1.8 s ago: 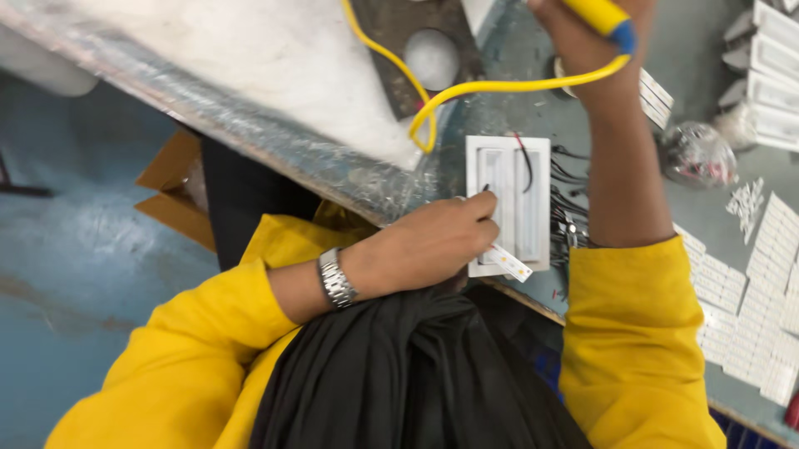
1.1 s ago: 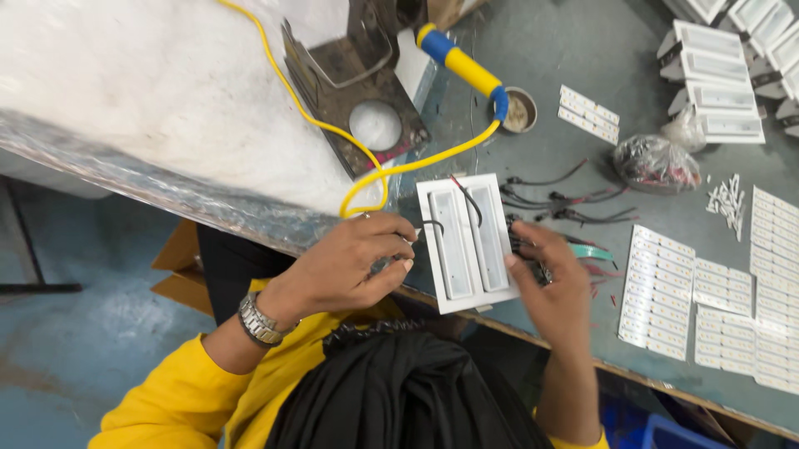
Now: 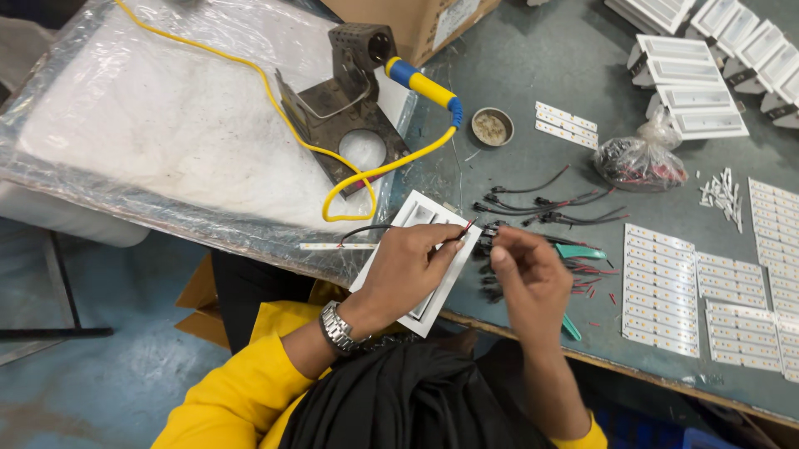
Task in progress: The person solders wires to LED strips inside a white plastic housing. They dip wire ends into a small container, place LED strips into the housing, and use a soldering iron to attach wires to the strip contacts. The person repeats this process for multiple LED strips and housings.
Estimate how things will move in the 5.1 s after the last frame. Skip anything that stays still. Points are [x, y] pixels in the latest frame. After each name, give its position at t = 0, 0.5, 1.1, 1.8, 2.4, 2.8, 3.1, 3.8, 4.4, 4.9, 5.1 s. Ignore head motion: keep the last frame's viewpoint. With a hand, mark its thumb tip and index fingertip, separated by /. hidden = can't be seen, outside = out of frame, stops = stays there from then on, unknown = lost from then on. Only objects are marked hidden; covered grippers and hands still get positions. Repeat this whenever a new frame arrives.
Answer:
small round flux tin: [492, 127] [492, 127] [492, 127] [522, 128] [534, 270] [536, 270] [536, 269] [537, 271] [539, 271] [540, 272] [551, 270]
black wire with red tip: [459, 234] [471, 252] [468, 250] [481, 247] [495, 252] [495, 251] [496, 255] [498, 259] [500, 261] [505, 264] [509, 268]
left hand: [457, 246]/[460, 230] [462, 267]/[469, 257] [469, 263]/[466, 253] [475, 265]/[474, 259] [472, 285]/[465, 291] [470, 287]/[461, 293] [468, 289]/[461, 293] [467, 290]/[461, 288] stops
right hand: [494, 251]/[500, 231] [474, 256]/[473, 235] [582, 185]/[586, 189] [508, 150]/[532, 104] [503, 309]/[592, 274] [500, 311]/[591, 272] [501, 310]/[589, 275] [498, 311]/[596, 266] [499, 310]/[594, 263] [498, 311]/[597, 255] [507, 307]/[611, 255]

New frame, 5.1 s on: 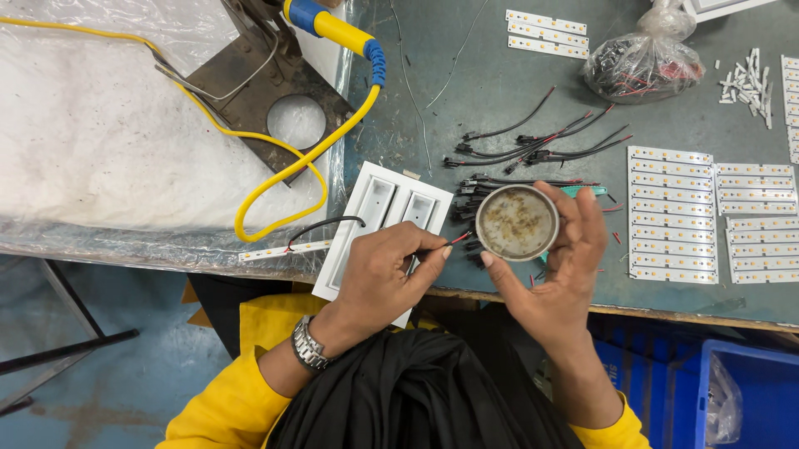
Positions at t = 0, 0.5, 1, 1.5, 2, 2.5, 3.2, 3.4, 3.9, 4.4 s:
small round flux tin: [517, 222] [507, 234] [506, 243] [506, 247] [499, 163] [453, 98] stops
small panel of LED strips: [547, 35] [547, 35] [547, 35] [547, 35] [547, 35] [547, 35] [547, 35] [547, 35] [542, 25] [548, 65]
black wire with red tip: [452, 242] [453, 243] [454, 244] [454, 242] [451, 227] [447, 220] [440, 238] [428, 236] [400, 232] [403, 243]
left hand: [445, 252]/[441, 246] [443, 249]/[441, 250] [445, 247]/[442, 250] [444, 247]/[442, 250] [442, 238]/[439, 241] [440, 233]/[444, 227] [435, 245]/[438, 236] [423, 245]/[426, 236] [397, 241]/[397, 235] [401, 251]/[403, 244]
right hand: [489, 256]/[587, 191] [486, 262]/[570, 220] [488, 266]/[566, 239] [492, 262]/[562, 245] [487, 198]/[544, 108] [474, 134]/[491, 43] [453, 71]/[456, 8] [549, 101]/[555, 78] [548, 44]/outside [544, 85]/[544, 32]

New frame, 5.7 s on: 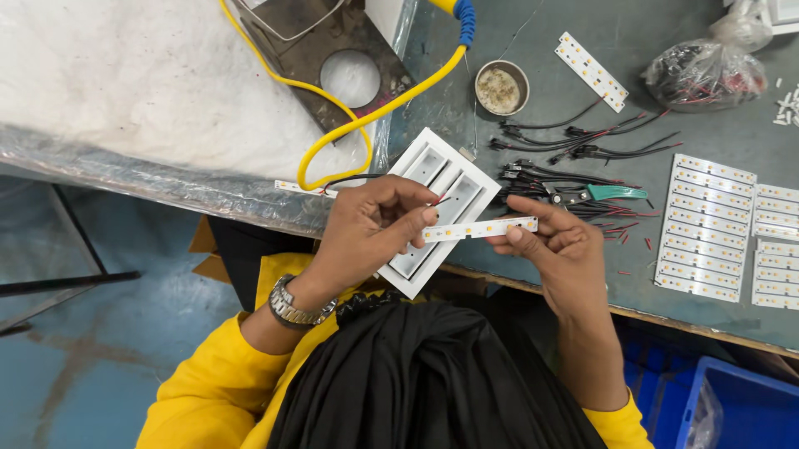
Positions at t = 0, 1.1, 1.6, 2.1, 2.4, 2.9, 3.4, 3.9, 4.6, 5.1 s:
yellow and blue soldering iron: [446, 4] [446, 4] [446, 4] [446, 4] [446, 4] [446, 4] [446, 4] outside [767, 15] [718, 218]
white LED strip: [479, 229] [477, 177] [475, 185] [461, 191] [452, 209] [447, 223] [453, 220] [459, 213] [455, 224] [458, 225]
black wire with red tip: [433, 205] [466, 153] [452, 170] [439, 185] [436, 194] [431, 211] [437, 211] [443, 204] [438, 216] [437, 210]
left hand: [430, 217]/[434, 203] [465, 166]/[471, 159] [454, 205]/[456, 195] [437, 221]/[435, 216] [433, 234]/[434, 226] [422, 239]/[418, 233] [428, 240]/[420, 240] [432, 236]/[432, 230] [435, 252]/[430, 246] [416, 253]/[423, 240]
right hand: [512, 229]/[511, 200] [494, 168]/[488, 146] [479, 172]/[472, 148] [468, 173]/[465, 152] [471, 209]/[470, 183] [480, 228]/[487, 192] [462, 94]/[484, 18] outside [789, 15]/[772, 8] [746, 214]/[714, 233]

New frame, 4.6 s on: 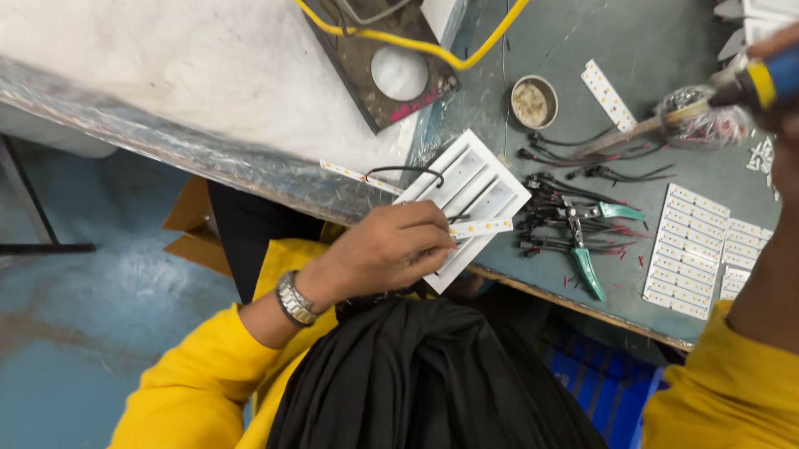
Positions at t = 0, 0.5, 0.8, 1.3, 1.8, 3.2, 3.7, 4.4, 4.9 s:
yellow and blue soldering iron: [777, 77] [724, 249] [698, 269] [674, 284] [647, 301] [711, 264] [645, 193] [638, 170] [719, 230]
left hand: [450, 253]/[446, 247] [429, 253]/[437, 241] [425, 246]/[432, 236] [428, 247]/[428, 239] [429, 244]/[423, 239] [428, 239]/[422, 237] [410, 252]/[408, 245] [413, 253]/[412, 247] [418, 253]/[415, 245]
right hand: [780, 81]/[764, 73] [729, 247]/[699, 262] [699, 258]/[682, 264] [654, 273]/[658, 270] [619, 283]/[615, 283] [681, 234]/[667, 241] [602, 172]/[599, 170] [591, 152]/[586, 152] [677, 197]/[659, 205]

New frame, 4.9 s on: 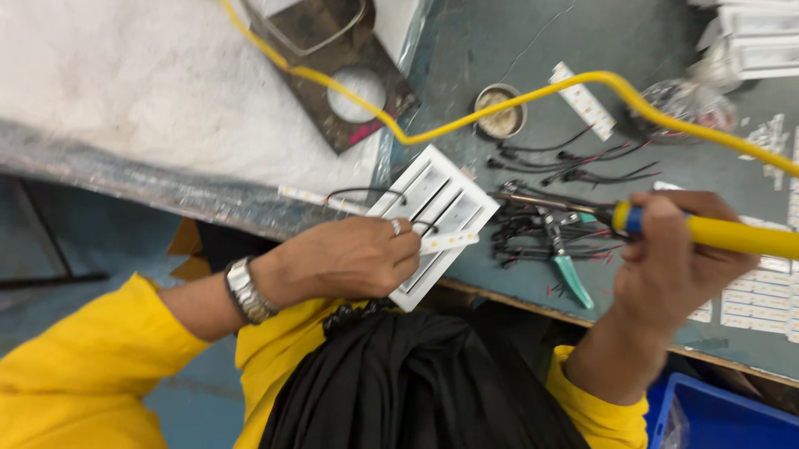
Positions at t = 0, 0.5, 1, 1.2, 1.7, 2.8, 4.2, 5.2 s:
yellow and blue soldering iron: [693, 229] [617, 273] [609, 269] [609, 270] [614, 278] [671, 285] [612, 271] [595, 269]
right hand: [655, 196]/[638, 205] [573, 252]/[566, 258] [564, 250]/[556, 255] [563, 250]/[555, 256] [570, 254]/[561, 262] [606, 277]/[630, 255] [560, 253]/[567, 240] [541, 253]/[546, 249]

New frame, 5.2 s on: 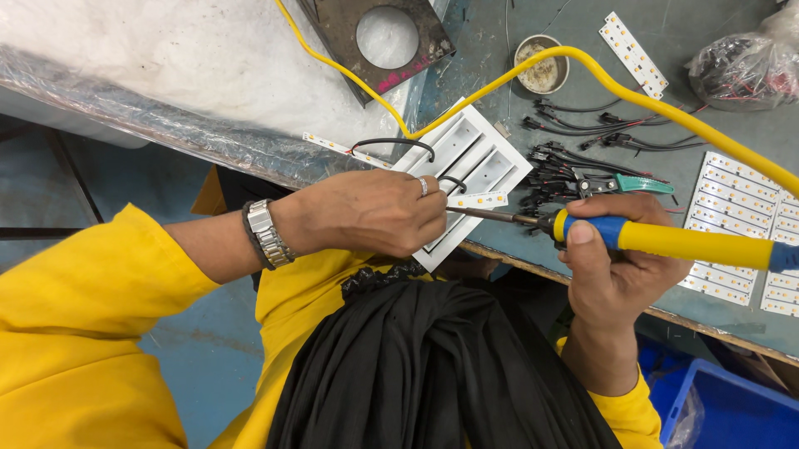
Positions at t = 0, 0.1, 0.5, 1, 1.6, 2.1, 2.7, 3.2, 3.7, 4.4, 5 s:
yellow and blue soldering iron: [637, 237] [637, 238] [729, 235] [725, 224] outside hidden hidden hidden hidden hidden hidden
left hand: [419, 223]/[410, 213] [421, 223]/[412, 212] [415, 226]/[414, 212] [411, 230]/[425, 213] [427, 220]/[438, 206] [442, 221]/[449, 208] [439, 236]/[449, 218] [437, 238]/[447, 220] [435, 238]/[445, 220] stops
right hand: [578, 218]/[583, 215] [578, 216]/[582, 212] [679, 221]/[669, 214] [686, 216]/[665, 213] outside outside [478, 234]/[476, 216] [473, 230]/[472, 217] [471, 228]/[471, 217] [473, 234]/[470, 214] [467, 238]/[469, 226]

